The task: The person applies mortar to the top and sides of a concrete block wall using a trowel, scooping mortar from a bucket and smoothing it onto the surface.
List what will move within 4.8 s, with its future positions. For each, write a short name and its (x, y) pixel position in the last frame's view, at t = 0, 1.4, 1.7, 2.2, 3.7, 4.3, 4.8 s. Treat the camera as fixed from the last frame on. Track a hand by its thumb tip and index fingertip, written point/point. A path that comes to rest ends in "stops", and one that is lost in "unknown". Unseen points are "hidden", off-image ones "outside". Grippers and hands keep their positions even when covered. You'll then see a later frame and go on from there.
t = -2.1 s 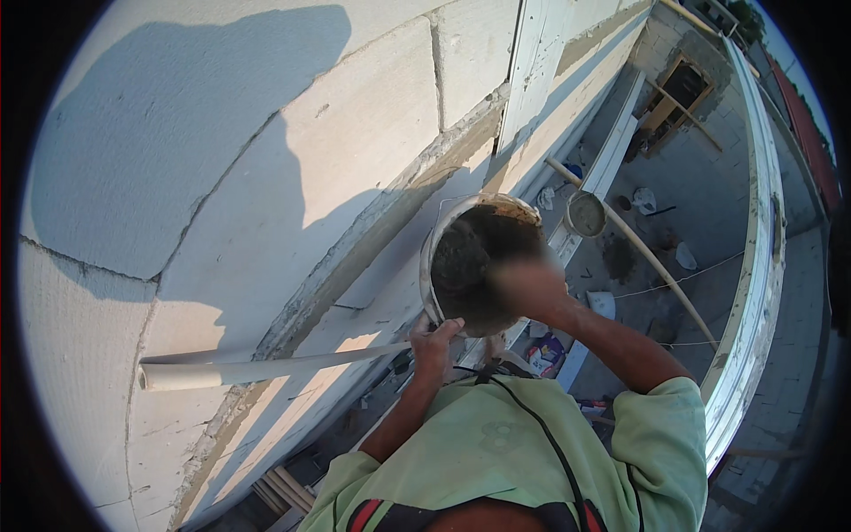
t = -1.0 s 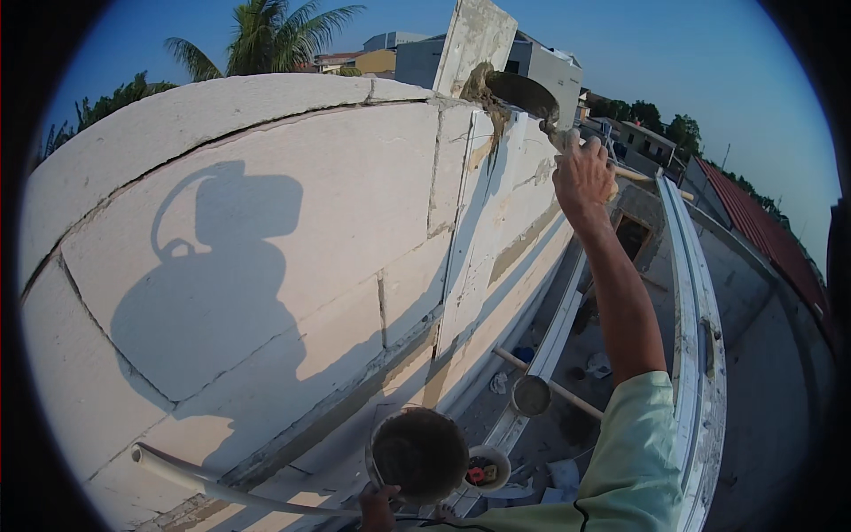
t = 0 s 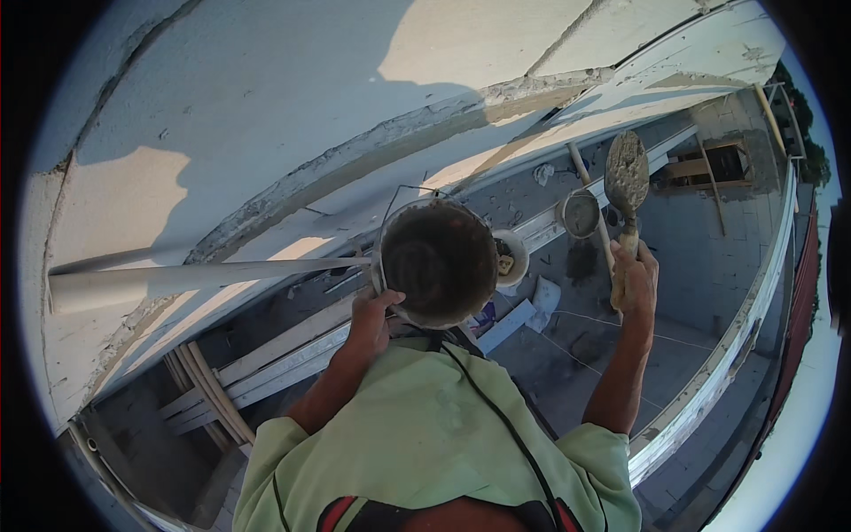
mortar trowel with wooden handle: (628, 213) (485, 236) (478, 228) (494, 251) (530, 300) (535, 290) (523, 260)
nearly empty mortar bucket: (436, 262) (310, 388) (330, 427) (327, 383) hidden hidden hidden
left hand: (399, 296)/(397, 282) (326, 400)/(329, 400) (340, 437)/(349, 435) (338, 381)/(341, 379) (432, 61)/(393, 7) (403, 64)/(352, 18) (228, 77)/(172, 49)
right hand: (618, 241)/(619, 246) (496, 242)/(506, 242) (491, 235)/(502, 234) (496, 267)/(507, 269) (516, 306)/(517, 315) (519, 296)/(517, 299) (507, 261)/(508, 261)

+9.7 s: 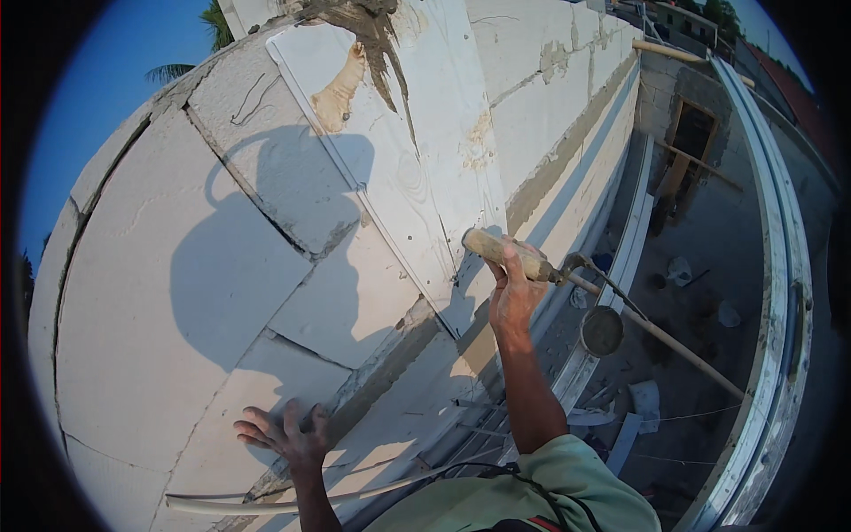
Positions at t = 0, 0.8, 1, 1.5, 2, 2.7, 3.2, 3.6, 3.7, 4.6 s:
mortar trowel with wooden handle: (552, 273) (571, 186) (588, 210) (591, 257) (558, 270) (545, 299) (574, 304) (566, 270) (569, 285) (602, 185)
right hand: (511, 249)/(520, 241) (510, 170)/(517, 153) (539, 200)/(545, 182) (536, 253)/(545, 235) (512, 266)/(521, 244) (508, 287)/(512, 279) (542, 286)/(544, 276) (522, 249)/(528, 238) (522, 259)/(530, 246) (536, 147)/(536, 147)

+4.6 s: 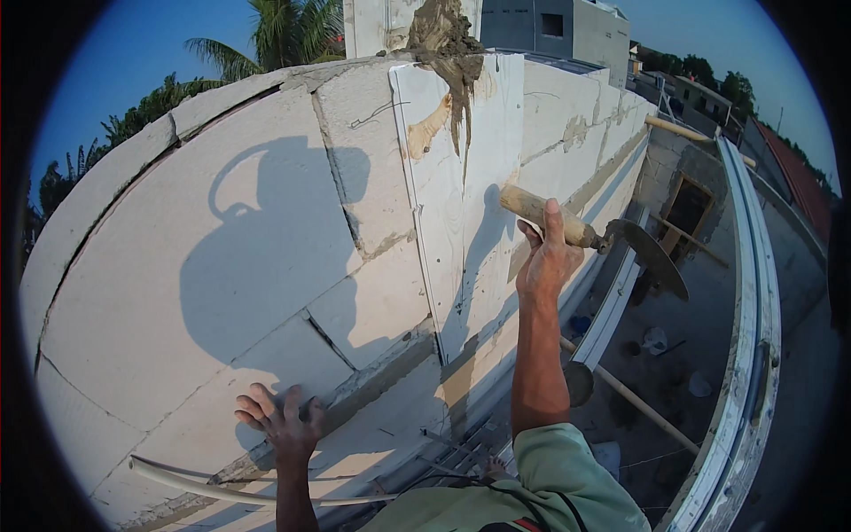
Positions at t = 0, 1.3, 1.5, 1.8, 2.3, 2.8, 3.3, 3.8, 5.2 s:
mortar trowel with wooden handle: (598, 242) (580, 417) (591, 411) (601, 384) (593, 376) (568, 407) (541, 417) (551, 439) (538, 439)
full mortar bucket with wire handle: (577, 383) (577, 383) (577, 383) (577, 383) (571, 382) (548, 408) (538, 426) stops
right hand: (552, 204)/(550, 205) (563, 422)/(564, 429) (578, 411)/(577, 417) (590, 381)/(588, 387) (582, 371)/(580, 377) (557, 408)/(559, 414) (524, 422)/(531, 427) (545, 452)/(555, 451) (527, 452)/(535, 454)

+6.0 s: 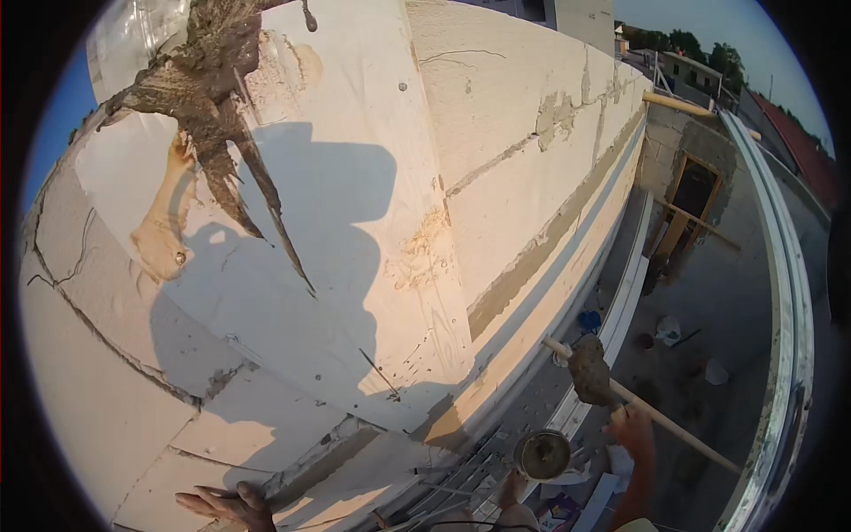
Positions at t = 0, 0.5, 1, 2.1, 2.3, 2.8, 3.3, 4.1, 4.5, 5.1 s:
mortar trowel with wooden handle: (601, 388) (677, 174) outside hidden outside hidden outside outside outside hidden
left hand: (233, 484)/(188, 488) (260, 478)/(212, 482) (266, 477)/(222, 477) (281, 481)/(238, 484) (280, 484)/(238, 488) (283, 489)/(239, 491) (280, 487)/(241, 490) (299, 480)/(270, 475) (272, 483)/(232, 484) (270, 483)/(230, 484)
right hand: (607, 429)/(623, 418) (751, 225)/(748, 209) unknown

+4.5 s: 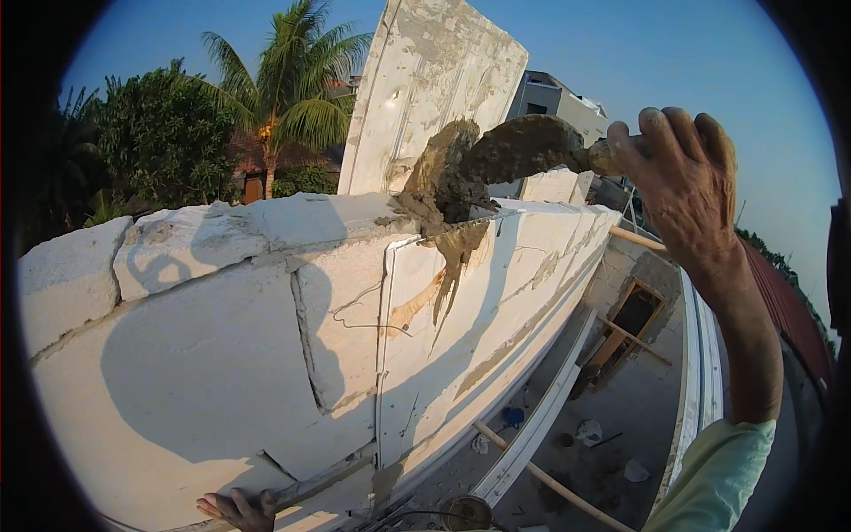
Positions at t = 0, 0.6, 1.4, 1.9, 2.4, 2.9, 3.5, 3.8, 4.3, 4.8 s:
mortar trowel with wooden handle: (565, 152) (557, 113) (550, 151) (574, 148) (528, 152) (530, 170) (577, 153) (598, 329) (494, 524) (478, 520)
right hand: (635, 158)/(626, 128) (642, 124)/(615, 92) (630, 142)/(608, 119) (654, 155)/(637, 120) (623, 169)/(610, 117) (629, 185)/(609, 138) (646, 204)/(652, 153) (583, 364)/(593, 353) outside (482, 524)/(485, 523)

